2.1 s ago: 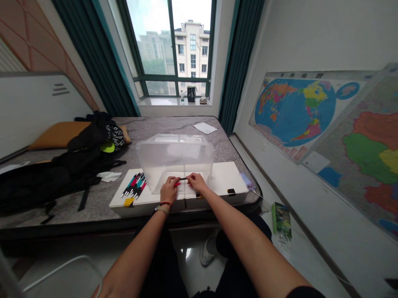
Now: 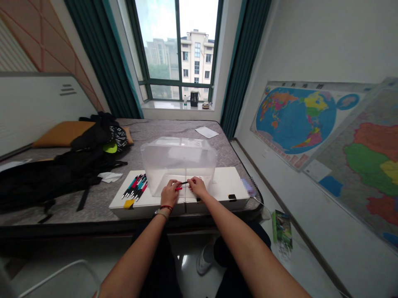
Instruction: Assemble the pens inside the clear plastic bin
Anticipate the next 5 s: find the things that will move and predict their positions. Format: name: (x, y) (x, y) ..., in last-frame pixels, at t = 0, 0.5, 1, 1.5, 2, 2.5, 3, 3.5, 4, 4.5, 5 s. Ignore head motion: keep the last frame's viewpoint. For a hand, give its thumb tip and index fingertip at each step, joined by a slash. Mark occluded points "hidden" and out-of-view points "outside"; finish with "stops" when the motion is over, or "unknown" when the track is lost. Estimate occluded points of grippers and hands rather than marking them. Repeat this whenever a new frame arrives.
black pen grip section: (185, 183) (185, 183) (186, 182) (190, 179) (191, 178) (190, 179) (187, 183) (189, 182) (188, 183) (192, 180) (195, 179)

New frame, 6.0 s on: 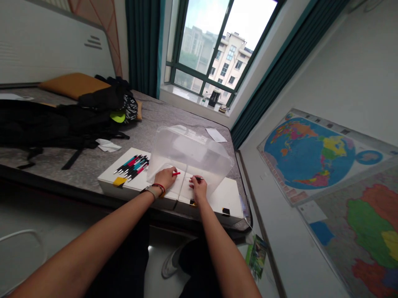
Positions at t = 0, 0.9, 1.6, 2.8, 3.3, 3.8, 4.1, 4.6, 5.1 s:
red pen barrel: (177, 174) (180, 176) (171, 169) (167, 163) (173, 166) (181, 167) (180, 173) (178, 174) (176, 177)
black pen grip section: (198, 179) (187, 182) (188, 179) (189, 178) (188, 177) (195, 176) stops
left hand: (177, 175)/(176, 173) (180, 176)/(180, 178) (167, 169)/(171, 167) (171, 169)/(167, 166) (173, 171)/(170, 170) (185, 171)/(182, 174) (187, 176)/(184, 181) (185, 177)/(183, 178) (182, 177)/(180, 181)
right hand: (193, 177)/(194, 177) (187, 182)/(184, 180) (187, 181)/(188, 177) (191, 183)/(188, 179) (190, 183)/(188, 179) (185, 182)/(186, 177) (187, 180)/(187, 177) (193, 179)/(190, 176) (189, 181)/(186, 177)

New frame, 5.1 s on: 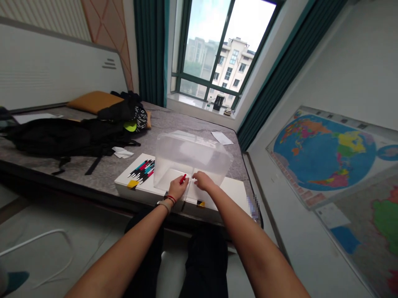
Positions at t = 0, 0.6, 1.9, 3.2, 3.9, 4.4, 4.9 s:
red pen barrel: (183, 179) (176, 173) (180, 174) (181, 175) (174, 174) (176, 169) (174, 172)
left hand: (188, 179)/(187, 183) (176, 169)/(180, 177) (180, 170)/(182, 179) (182, 172)/(184, 178) (176, 173)/(177, 174) (180, 170)/(179, 168) (179, 175)/(177, 172)
right hand: (195, 183)/(192, 178) (184, 179)/(184, 175) (187, 174)/(185, 173) (203, 168)/(198, 165) (181, 180)/(179, 176) (184, 177)/(181, 177) (186, 181)/(183, 181)

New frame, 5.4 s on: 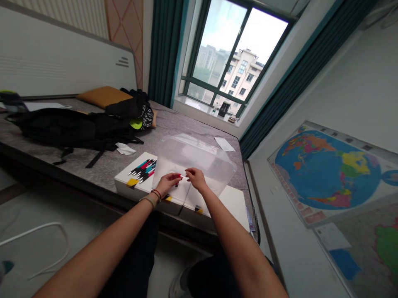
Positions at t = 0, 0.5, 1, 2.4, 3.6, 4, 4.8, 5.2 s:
right hand: (187, 173)/(184, 172) (184, 175)/(182, 169) (197, 181)/(194, 183) (194, 177)/(190, 177) (189, 175)/(187, 174) (188, 173)/(190, 177) (184, 175)/(188, 178) (189, 178)/(186, 173)

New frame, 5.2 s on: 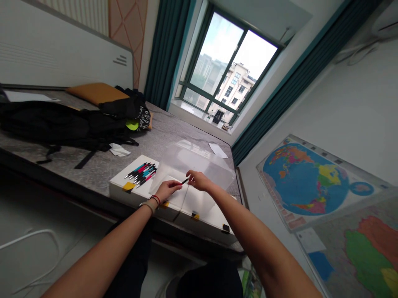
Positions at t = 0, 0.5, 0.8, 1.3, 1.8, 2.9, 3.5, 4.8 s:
red pen barrel: (177, 185) (180, 186) (180, 186) (179, 189) (179, 188) (186, 184) stops
black pen grip section: (185, 180) (186, 184) (185, 183) (182, 176) (172, 181) (175, 179) stops
right hand: (189, 183)/(187, 178) (188, 182)/(190, 183) (186, 181)/(189, 184) (190, 166)/(188, 174) (186, 187)/(185, 188) (195, 188)/(194, 186) (193, 188)/(192, 187) (194, 186)/(190, 192)

